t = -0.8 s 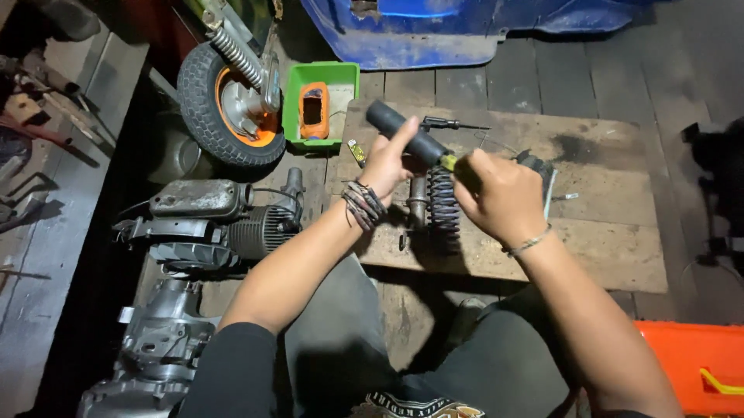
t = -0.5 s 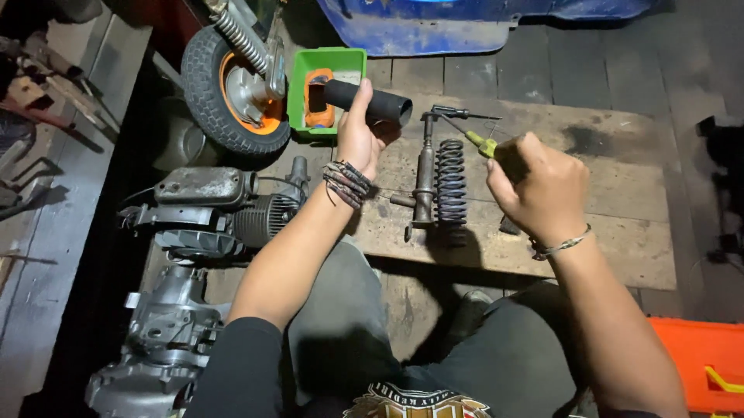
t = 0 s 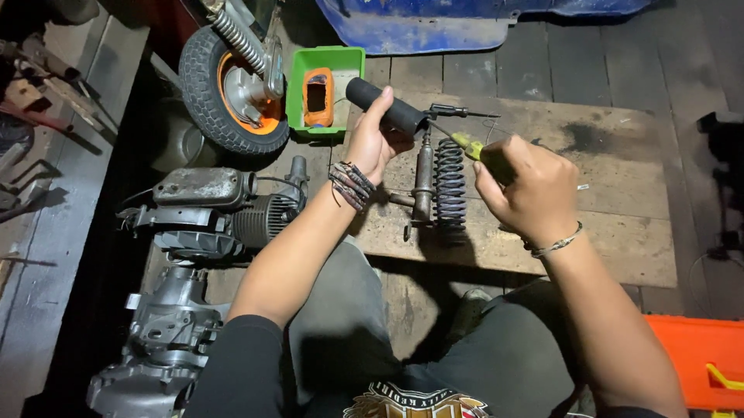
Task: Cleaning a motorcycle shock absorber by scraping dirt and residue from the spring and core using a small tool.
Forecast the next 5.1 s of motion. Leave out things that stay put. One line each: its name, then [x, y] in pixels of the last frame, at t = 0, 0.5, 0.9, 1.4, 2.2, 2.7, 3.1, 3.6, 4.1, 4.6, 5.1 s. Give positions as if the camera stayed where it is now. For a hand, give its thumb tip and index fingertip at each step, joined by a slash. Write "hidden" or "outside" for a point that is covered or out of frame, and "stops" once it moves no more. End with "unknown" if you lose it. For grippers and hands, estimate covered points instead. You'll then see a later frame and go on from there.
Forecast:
yellow-green handled screwdriver: [473, 149] [467, 158] [463, 163] [470, 158] [478, 145] [474, 144] [477, 140] [466, 148] [461, 156] [465, 147] [469, 142]
left hand: [391, 88]/[395, 106] [395, 91]/[392, 105] [394, 92]/[402, 107] [402, 95]/[401, 118] [397, 91]/[397, 110] [395, 94]/[395, 111] [392, 96]/[393, 112] [400, 92]/[398, 110] [402, 93]/[399, 110] [409, 96]/[406, 113] [411, 96]/[407, 113]
right hand: [479, 166]/[487, 154] [470, 183]/[489, 179] [472, 184]/[488, 177] [478, 175]/[493, 168] [480, 158]/[484, 147] [482, 161]/[489, 151] [485, 152]/[490, 142] [474, 162]/[484, 153] [466, 167]/[472, 156] [474, 154]/[479, 143] [480, 154]/[485, 146]

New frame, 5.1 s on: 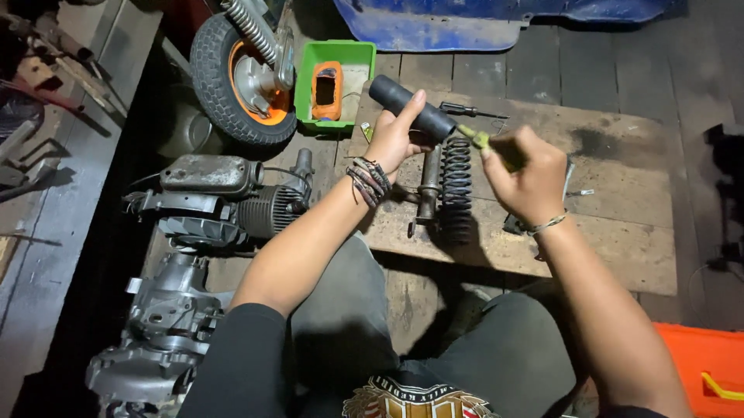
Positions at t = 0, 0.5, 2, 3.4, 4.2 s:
yellow-green handled screwdriver: [480, 139] [468, 152] [484, 143] [477, 152] [480, 138]
left hand: [424, 92]/[419, 109] [421, 91]/[418, 109] [418, 88]/[414, 107] [410, 88]/[407, 104] [422, 96]/[421, 111]
right hand: [491, 152]/[496, 144] [471, 167]/[487, 164] [490, 150]/[497, 142] [482, 163]/[488, 153] [485, 147]/[496, 145]

